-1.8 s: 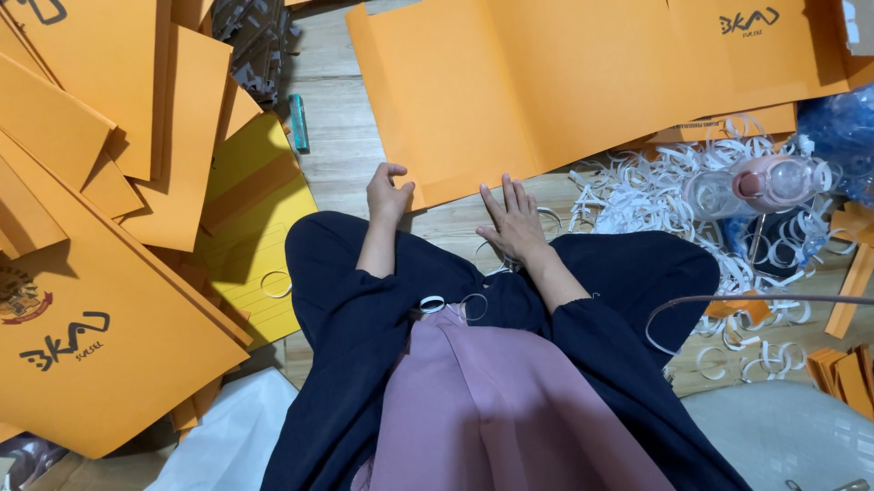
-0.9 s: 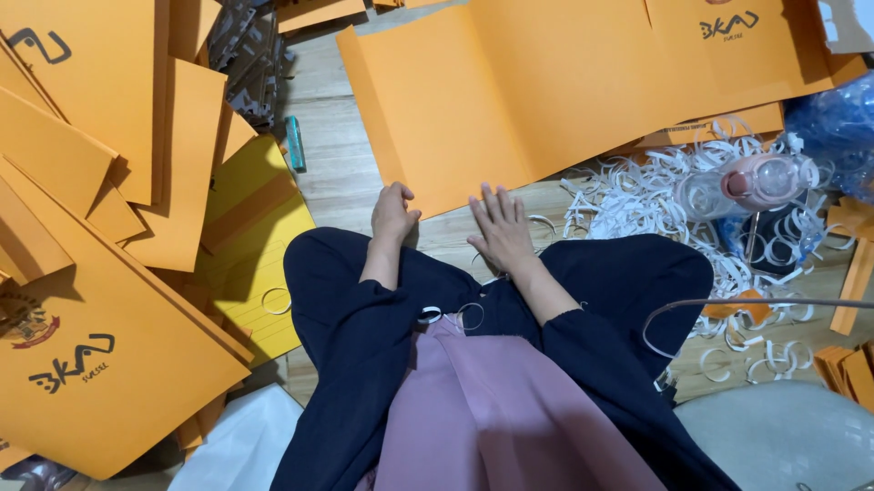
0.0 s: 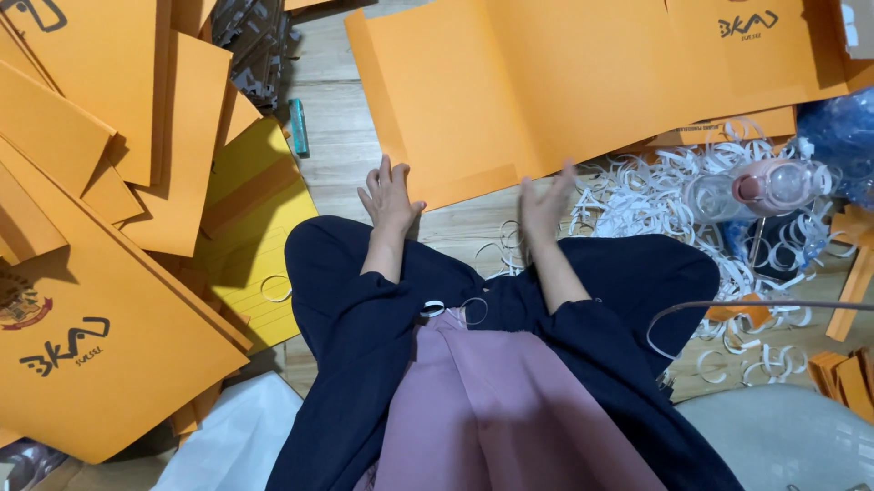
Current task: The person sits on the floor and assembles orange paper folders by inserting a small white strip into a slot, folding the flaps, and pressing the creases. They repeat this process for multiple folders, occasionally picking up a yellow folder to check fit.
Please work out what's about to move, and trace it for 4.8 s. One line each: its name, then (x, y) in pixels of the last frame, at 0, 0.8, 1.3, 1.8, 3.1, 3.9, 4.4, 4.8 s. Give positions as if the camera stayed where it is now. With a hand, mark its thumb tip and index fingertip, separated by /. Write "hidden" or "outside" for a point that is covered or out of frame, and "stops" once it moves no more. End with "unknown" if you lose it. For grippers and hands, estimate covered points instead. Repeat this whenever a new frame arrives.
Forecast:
orange paper folder: (516, 85) (518, 81) (520, 85) (521, 84) (519, 81) (451, 104) (443, 100) (445, 91)
left hand: (424, 203)/(408, 170) (419, 190)/(387, 163) (403, 183)/(391, 177) (396, 183)/(391, 180) (414, 197)/(413, 169) (414, 196)/(407, 176) (412, 186)/(391, 161) (391, 184)/(391, 169)
right hand: (522, 179)/(564, 161) (465, 215)/(461, 186) (452, 241)/(442, 208) (452, 241)/(441, 208) (454, 237)/(452, 200) (500, 200)/(503, 187) (461, 203)/(460, 172) (455, 203)/(457, 155)

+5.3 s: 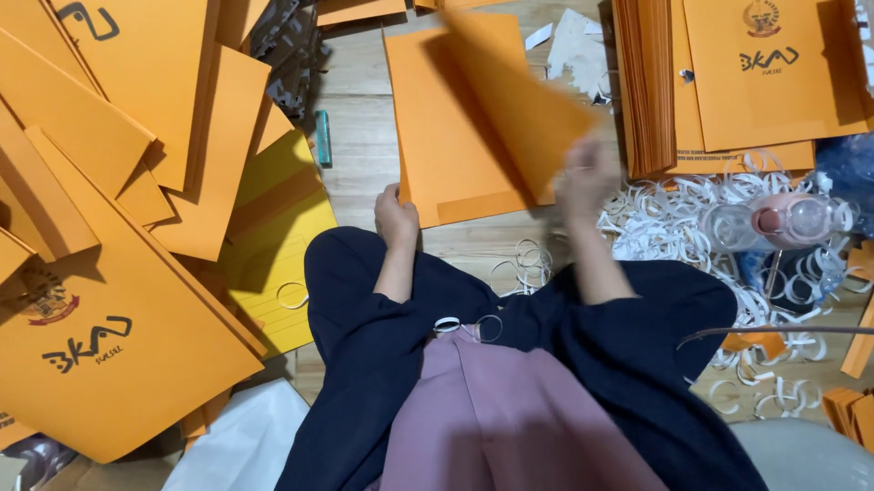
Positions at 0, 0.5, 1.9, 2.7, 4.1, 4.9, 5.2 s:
orange paper folder: (481, 116) (544, 109) (543, 106) (542, 107) (549, 104) stops
left hand: (405, 204)/(404, 189) (416, 204)/(410, 192) (435, 223)/(410, 199) (435, 223)/(410, 199) (450, 207)/(455, 195) (468, 228)/(466, 224) (455, 230)/(449, 228)
right hand: (579, 153)/(576, 151) (470, 216)/(459, 209) (544, 207)/(543, 187) (548, 213)/(545, 190) (528, 230)/(514, 201) (510, 240)/(497, 212) (532, 235)/(526, 209)

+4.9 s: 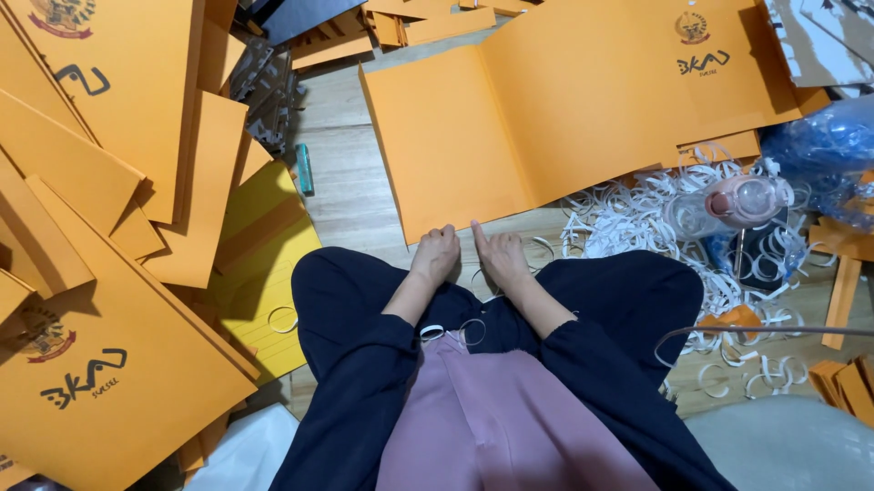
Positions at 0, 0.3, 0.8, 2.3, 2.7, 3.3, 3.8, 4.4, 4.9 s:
left hand: (449, 242)/(447, 239) (438, 246)/(432, 245) (437, 247)/(431, 245) (435, 246)/(430, 244) (432, 250)/(428, 252) (430, 249)/(427, 251) (455, 292)/(445, 284) (309, 354)/(302, 329) (310, 336)/(292, 302)
right hand: (490, 250)/(475, 225) (510, 243)/(502, 219) (512, 244)/(504, 217) (511, 247)/(505, 217) (509, 246)/(507, 216) (499, 248)/(504, 217) (495, 286)/(496, 240) (405, 254)/(394, 245) (366, 284)/(349, 278)

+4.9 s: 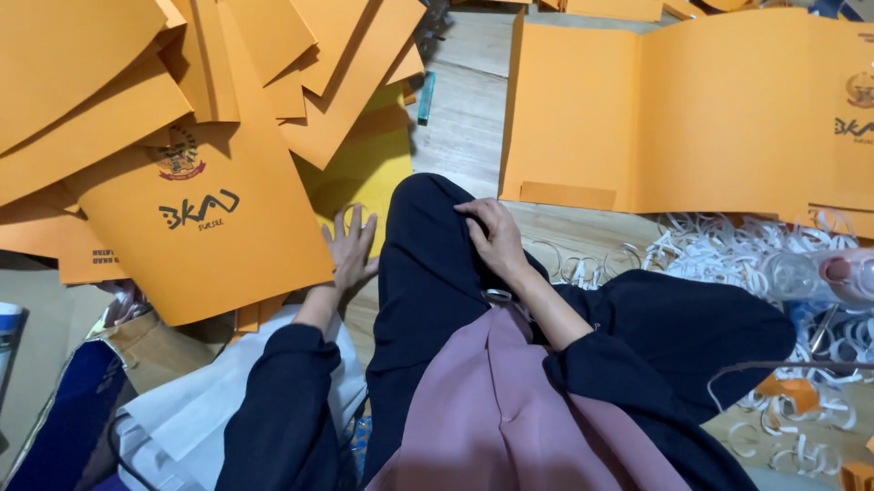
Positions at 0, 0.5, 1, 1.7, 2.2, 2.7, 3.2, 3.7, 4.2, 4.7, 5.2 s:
yellow paper folder: (362, 170) (362, 170) (362, 189) (374, 171) (649, 80) (645, 146) (630, 93) (671, 102) (701, 112) (594, 149) (603, 144)
left hand: (378, 255)/(376, 216) (363, 199)/(336, 179) (376, 250)/(332, 228) (369, 279)/(365, 277) (454, 279)/(448, 260) (535, 198)/(521, 172) (513, 123)/(512, 107) (543, 14)/outside (508, 174)/(512, 181) (514, 184)/(506, 174) (532, 187)/(522, 150)
right hand: (469, 220)/(457, 208) (477, 182)/(466, 174) (413, 173)/(416, 175) (427, 149)/(432, 154) (712, 144)/(700, 134) (684, 199)/(683, 188) (660, 188)/(729, 176) (720, 212)/(716, 205) (697, 199)/(701, 197) (639, 210)/(658, 191) (619, 211)/(636, 189)

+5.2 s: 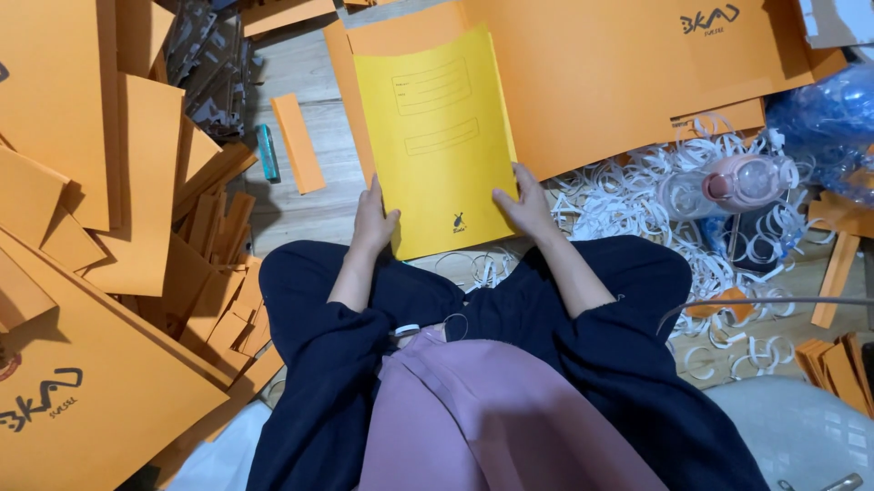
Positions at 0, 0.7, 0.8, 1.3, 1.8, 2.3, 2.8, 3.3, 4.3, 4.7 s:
yellow paper folder: (440, 143) (397, 152) (392, 152) (369, 160) (372, 159) (369, 155) (388, 159) (390, 167) (381, 170) (383, 167)
left hand: (398, 205)/(375, 171) (336, 194)/(337, 190) (325, 195)/(325, 189) (267, 189)/(283, 168) (270, 191)/(284, 168) (258, 192)/(274, 171) (265, 195)/(280, 173) (273, 193)/(281, 173) stops
right hand: (495, 195)/(504, 165) (374, 294)/(362, 237) (403, 259)/(398, 210) (488, 209)/(526, 192) (514, 212)/(521, 205) (539, 194)/(540, 201) (566, 194)/(563, 198) (564, 200)/(562, 199) (531, 199)/(541, 177) (499, 217)/(506, 186)

